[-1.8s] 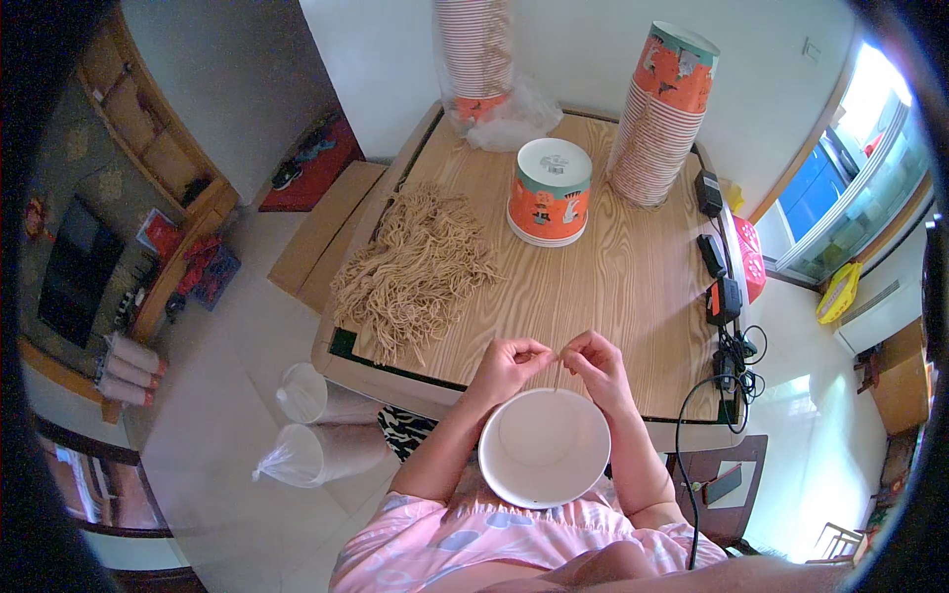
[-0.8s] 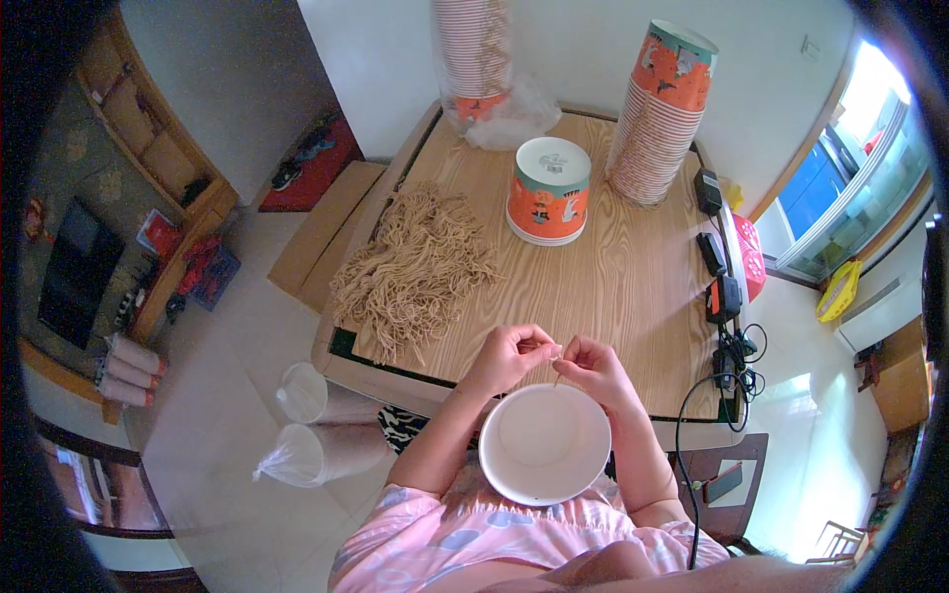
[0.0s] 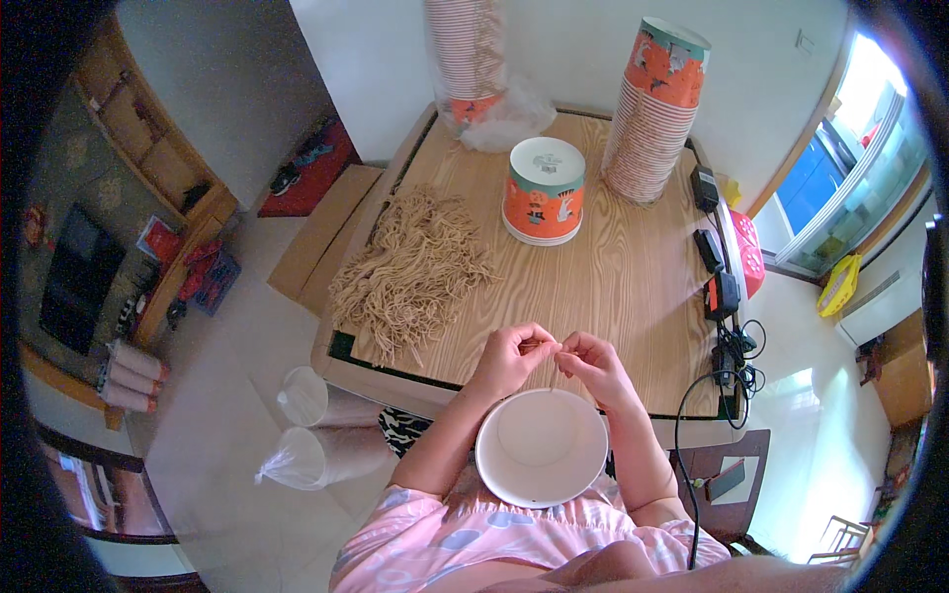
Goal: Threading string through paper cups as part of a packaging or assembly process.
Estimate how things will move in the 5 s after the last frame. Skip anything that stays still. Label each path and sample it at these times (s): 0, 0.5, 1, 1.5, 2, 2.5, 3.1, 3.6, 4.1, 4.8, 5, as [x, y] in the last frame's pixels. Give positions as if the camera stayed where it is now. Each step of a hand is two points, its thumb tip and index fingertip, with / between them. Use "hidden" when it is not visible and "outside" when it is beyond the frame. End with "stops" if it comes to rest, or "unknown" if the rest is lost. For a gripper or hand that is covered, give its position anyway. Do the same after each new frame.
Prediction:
piece of tan string: [556, 363] [545, 351] [544, 357] [550, 374] [541, 369] [541, 368] [541, 371] [556, 371] [552, 395] [550, 403] [551, 416]
left hand: [554, 346]/[553, 347] [536, 325]/[533, 330] [531, 330]/[530, 335] [542, 366]/[547, 361] [539, 346]/[541, 341] [540, 344]/[543, 338] [544, 352]/[545, 348] [551, 346]/[554, 346] [544, 389]/[542, 384] [539, 385]/[536, 384] [541, 402]/[536, 398]
right hand: [559, 356]/[559, 359] [554, 371]/[555, 375] [554, 374]/[557, 377] [559, 369]/[561, 374] [550, 366]/[547, 374] [542, 370]/[542, 375] [545, 381]/[546, 385] [556, 373]/[560, 369] [555, 395]/[558, 394] [550, 407]/[556, 410] [556, 425]/[562, 418]

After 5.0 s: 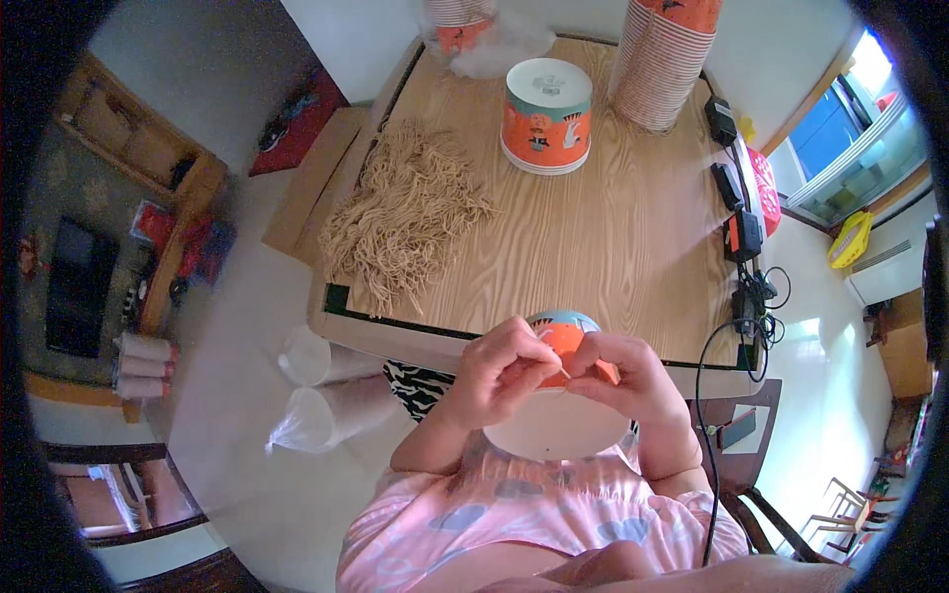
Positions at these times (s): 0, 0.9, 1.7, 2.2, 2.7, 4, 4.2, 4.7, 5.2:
orange paper cup with white interior: [560, 388] [552, 391] [555, 393] [555, 392] [551, 394] [557, 392] [561, 394] [561, 400] [556, 346]
piece of tan string: [565, 372] [571, 399] [570, 395] [562, 387] [572, 401] [568, 397] [570, 396] [557, 362] [582, 325]
left hand: [553, 357]/[547, 353] [561, 383]/[558, 376] [557, 383]/[554, 376] [544, 372]/[540, 367] [550, 392]/[559, 376] [552, 414]/[553, 395] [553, 412]/[557, 400] [513, 365]/[512, 348] [558, 369]/[553, 362]
right hand: [571, 382]/[577, 374] [577, 433]/[579, 400] [587, 414]/[582, 398] [590, 412]/[583, 401] [582, 412]/[580, 401] [588, 412]/[588, 385] [582, 393]/[575, 364] [599, 381]/[595, 362] [619, 316]/[612, 290]

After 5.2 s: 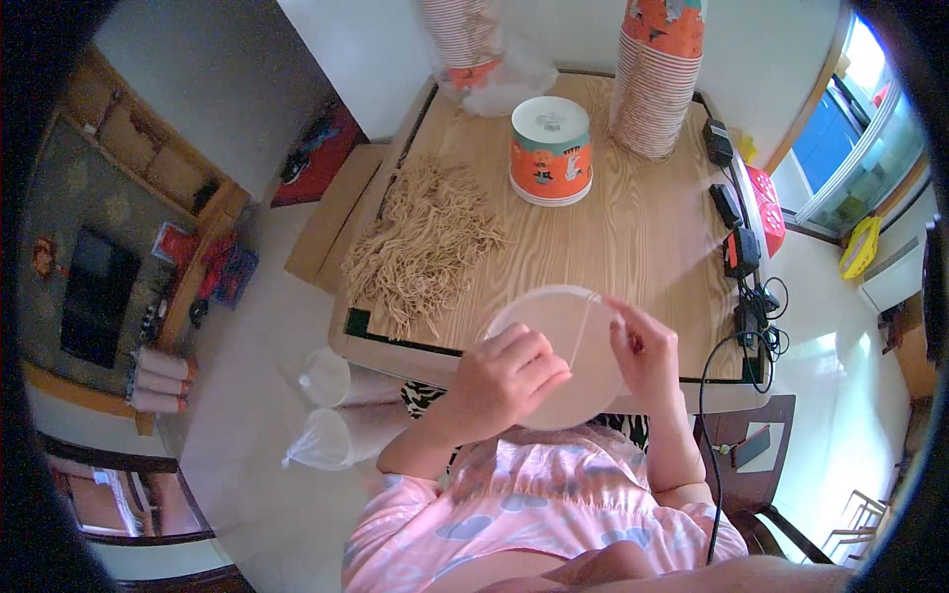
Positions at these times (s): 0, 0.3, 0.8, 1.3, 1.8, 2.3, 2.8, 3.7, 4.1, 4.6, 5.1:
orange paper cup with white interior: [558, 356] [589, 305] [578, 330] [576, 323] [576, 323] [576, 323] [576, 323] [576, 323] [578, 323] [593, 374] [596, 377]
piece of tan string: [580, 335] [545, 318] [566, 324] [549, 348] [575, 344] [604, 354] [603, 349] [583, 333] [582, 341] [572, 365] [572, 361]
left hand: [559, 376]/[554, 368] [509, 329]/[506, 327] [519, 299]/[521, 284] [586, 375]/[578, 373] [574, 375]/[569, 374] [584, 392]/[579, 388] [581, 379]/[584, 363] [568, 323]/[565, 320] [537, 294]/[531, 274] [554, 337]/[565, 316] [553, 344]/[570, 313]
right hand: [618, 330]/[611, 306] [648, 331]/[652, 282] [597, 412]/[588, 385] [594, 359]/[586, 359] [588, 352]/[587, 353] [630, 288]/[624, 292] [616, 293]/[617, 293] [573, 326]/[580, 322] [576, 329]/[582, 330] [589, 341]/[584, 342] [585, 335]/[575, 329]

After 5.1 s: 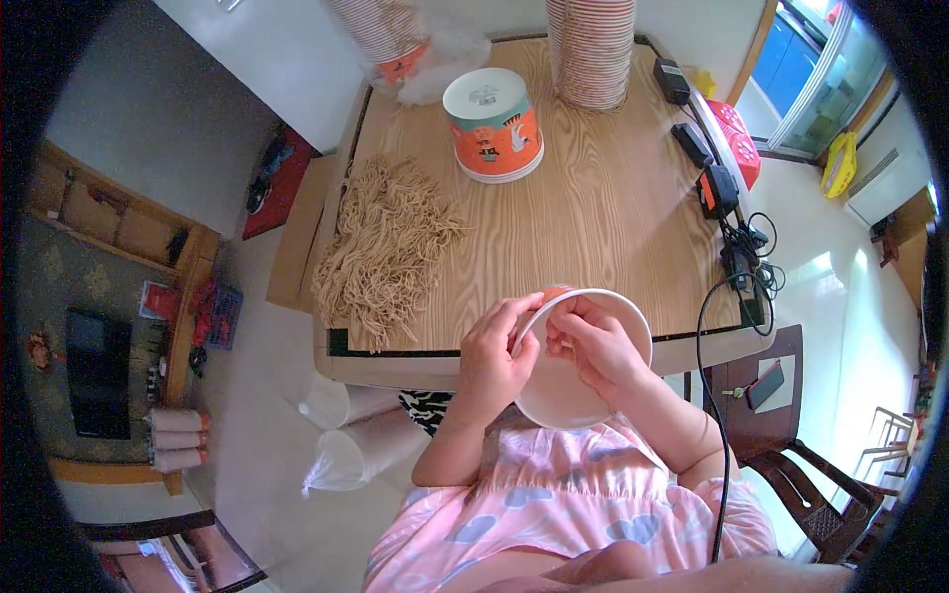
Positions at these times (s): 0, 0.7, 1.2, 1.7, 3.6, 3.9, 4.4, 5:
orange paper cup with white interior: [580, 357] [585, 362] [579, 359] [579, 362] [581, 361] [585, 365] [576, 401] [577, 399]
piece of tan string: [552, 344] [543, 335] [536, 331] [535, 330] [534, 318] [549, 318] [559, 342] [585, 394]
left hand: [527, 331]/[537, 296] [532, 329]/[546, 309] [527, 331]/[535, 308] [527, 333]/[535, 310] [524, 292]/[528, 293] [529, 284]/[533, 286] [534, 311]/[528, 308] [568, 411]/[567, 370]
right hand: [559, 315]/[549, 310] [553, 324]/[544, 318] [548, 322]/[542, 324] [543, 326]/[534, 328] [544, 374]/[535, 359] [585, 293]/[591, 286] [552, 325]/[554, 328] [576, 343]/[577, 337]

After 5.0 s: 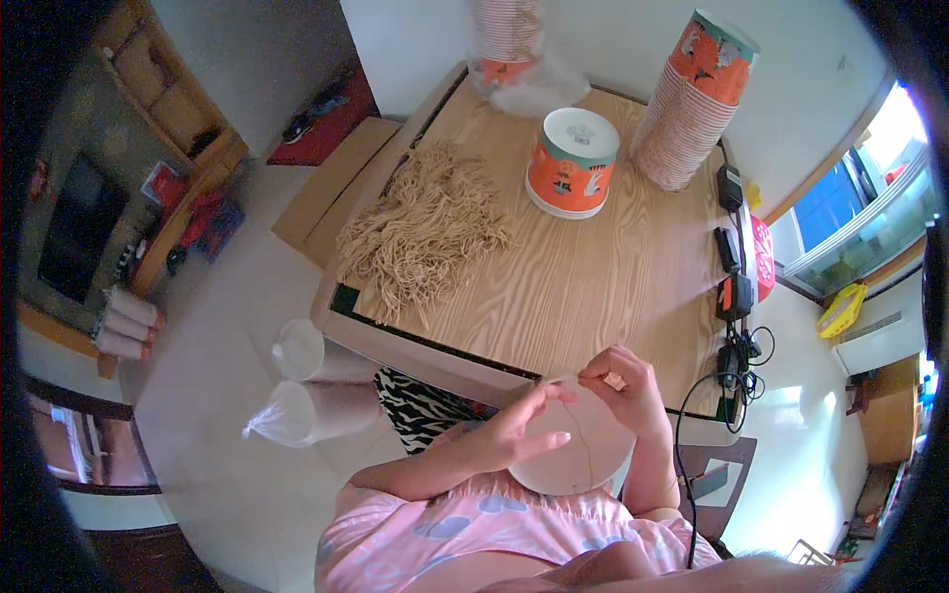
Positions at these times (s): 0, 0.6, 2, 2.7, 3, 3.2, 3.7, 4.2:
piece of tan string: [580, 430] [546, 389] [586, 362] [557, 436] [552, 431] [556, 430] [580, 361] [586, 352]
left hand: [564, 440]/[572, 403] [558, 370]/[563, 359] [583, 361]/[577, 365] [580, 362]/[574, 368] [582, 361]/[577, 367] [580, 361]/[576, 364] [589, 351]/[579, 356] [588, 352]/[582, 358]
right hand: [587, 382]/[591, 377] [583, 391]/[589, 386] [593, 362]/[594, 351] [621, 333]/[617, 340] [593, 362]/[593, 354] [610, 352]/[608, 347] [611, 341]/[611, 335] [599, 348]/[604, 343]

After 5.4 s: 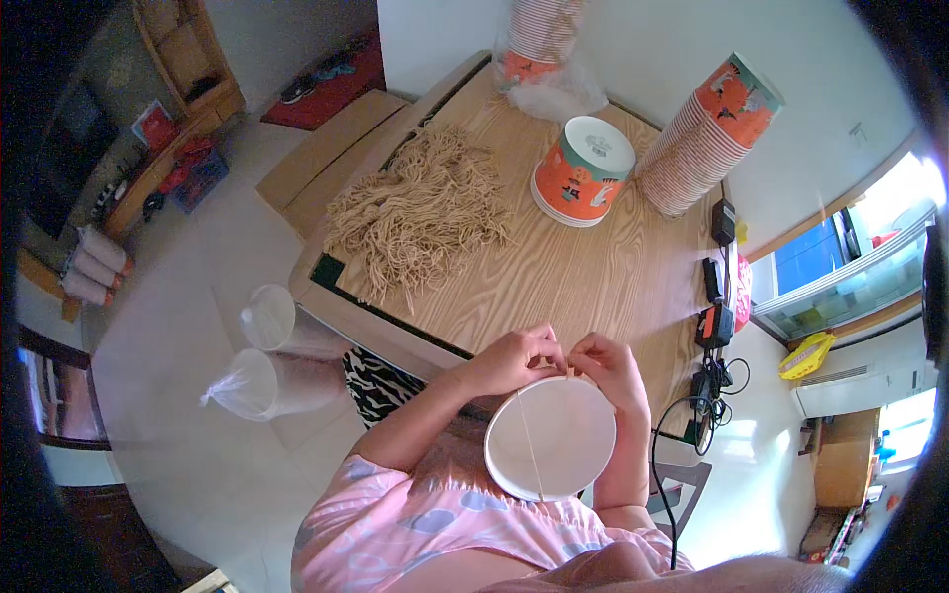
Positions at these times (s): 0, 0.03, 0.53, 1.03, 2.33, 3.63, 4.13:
left hand: [558, 377]/[560, 370] [559, 378]/[559, 371] [563, 371]/[566, 362] [568, 375]/[571, 366] [565, 372]/[564, 365] [558, 357]/[552, 351] [560, 347]/[556, 344]
right hand: [573, 358]/[573, 360] [574, 358]/[574, 360] [571, 358]/[563, 353] [569, 364]/[558, 359] [576, 363]/[574, 368] [566, 375]/[553, 375] [557, 366]/[557, 364]

